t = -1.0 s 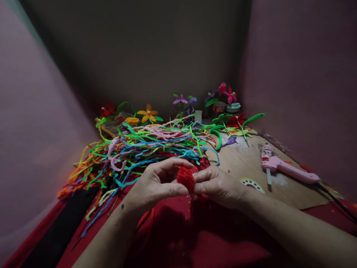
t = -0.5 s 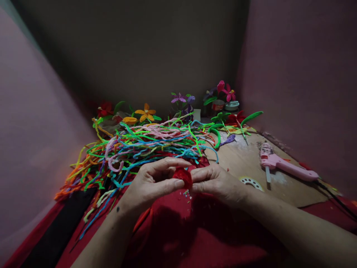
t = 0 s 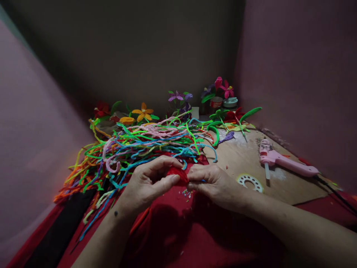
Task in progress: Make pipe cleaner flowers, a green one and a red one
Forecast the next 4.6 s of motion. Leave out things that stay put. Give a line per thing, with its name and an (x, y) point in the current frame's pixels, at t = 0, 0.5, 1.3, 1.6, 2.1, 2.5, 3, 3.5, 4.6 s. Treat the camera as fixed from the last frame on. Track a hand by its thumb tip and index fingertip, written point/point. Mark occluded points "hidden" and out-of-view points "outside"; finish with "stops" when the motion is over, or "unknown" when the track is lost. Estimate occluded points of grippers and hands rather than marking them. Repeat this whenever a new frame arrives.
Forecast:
red pipe cleaner flower: (178, 176) (177, 177) (182, 158) (184, 156) (183, 158) (183, 157) (184, 160) (192, 164) (191, 167)
left hand: (179, 177)/(182, 169) (179, 174)/(178, 171) (172, 162)/(171, 164) (194, 169)/(195, 169) (194, 168)/(194, 169) (192, 170)/(193, 169) (190, 171)/(191, 173) (193, 175)/(195, 180) (188, 175)/(192, 180)
right hand: (188, 187)/(189, 198) (188, 184)/(187, 192) (194, 166)/(195, 164) (195, 163)/(197, 165) (194, 167)/(196, 165) (193, 168)/(195, 165) (191, 174)/(194, 169) (197, 168)/(191, 144) (194, 173)/(185, 152)

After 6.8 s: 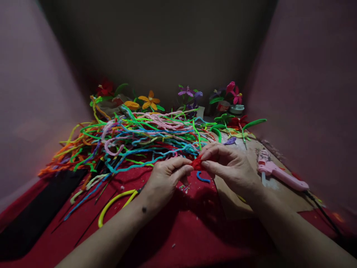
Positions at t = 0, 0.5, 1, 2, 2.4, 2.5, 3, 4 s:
red pipe cleaner flower: (197, 163) (199, 163) (196, 156) (198, 159) (199, 155) (204, 152) (215, 125) (201, 149)
left hand: (192, 168)/(196, 171) (193, 168)/(193, 177) (193, 164)/(189, 174) (193, 162)/(192, 171) (193, 165)/(193, 173) (195, 166)/(196, 176) (214, 214)/(227, 208) (93, 216)/(92, 227)
right hand: (203, 163)/(202, 162) (205, 160)/(199, 155) (193, 172)/(187, 168) (194, 169)/(189, 175) (194, 166)/(195, 171) (198, 162)/(198, 166) (211, 137)/(214, 138) (195, 163)/(195, 160)

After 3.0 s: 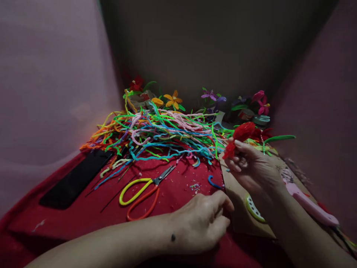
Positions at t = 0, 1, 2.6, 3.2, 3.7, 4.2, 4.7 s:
red pipe cleaner flower: (243, 134) (222, 154) (221, 155) (219, 155) (219, 156) (221, 155) (222, 153)
left hand: (227, 219)/(242, 217) (121, 189)/(118, 198) (113, 165)/(114, 167) (110, 174)/(112, 174) (128, 173)/(126, 177) (95, 185)/(92, 192) (154, 185)/(153, 190)
right hand: (236, 145)/(238, 146) (214, 166)/(214, 164) (214, 166)/(218, 167) (215, 166)/(217, 166) (213, 167)/(220, 172) (215, 166)/(216, 167) (217, 163)/(217, 164)

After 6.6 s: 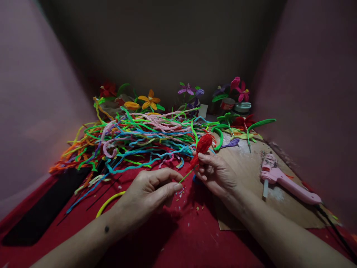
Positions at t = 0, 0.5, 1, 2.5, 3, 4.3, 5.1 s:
right hand: (199, 156)/(203, 156) (198, 156)/(199, 156) (196, 157)/(198, 157) (197, 161)/(198, 157) (196, 162)/(196, 157) (194, 160)/(193, 157) (194, 159)/(195, 158)

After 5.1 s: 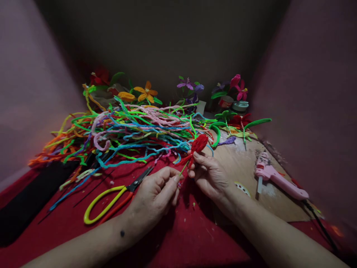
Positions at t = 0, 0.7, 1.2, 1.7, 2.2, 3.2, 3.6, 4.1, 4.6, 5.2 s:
red pipe cleaner flower: (199, 144) (194, 146) (193, 147) (193, 148) (194, 150) stops
left hand: (181, 178)/(181, 188) (182, 179)/(186, 161) (179, 181)/(184, 163) (180, 180)/(185, 162) (179, 178)/(185, 160) (179, 180)/(186, 163) (185, 173)/(184, 162) (182, 177)/(186, 176) (181, 177)/(185, 169) (180, 180)/(189, 164)
right hand: (193, 155)/(194, 154) (191, 159)/(189, 157) (190, 160)/(190, 161) (189, 162)/(188, 161) (189, 163)/(189, 161) (189, 160)/(190, 164) (189, 159)/(188, 161) (188, 161)/(187, 162) (187, 161)/(185, 163) (187, 164)/(187, 164)

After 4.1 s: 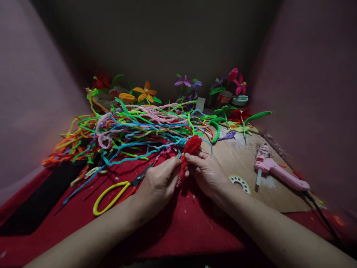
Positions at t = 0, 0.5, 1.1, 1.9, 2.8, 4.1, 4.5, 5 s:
left hand: (180, 171)/(185, 170) (180, 171)/(183, 163) (178, 174)/(187, 158) (174, 171)/(179, 157) (189, 161)/(193, 148) (180, 164)/(190, 153) (183, 165)/(190, 154) (180, 167)/(189, 155)
right hand: (185, 155)/(184, 157) (184, 155)/(183, 158) (184, 158)/(184, 159) (184, 158)/(181, 157) (189, 153)/(188, 153) (193, 148)/(191, 138) (193, 145)/(189, 144) (192, 147)/(189, 146)

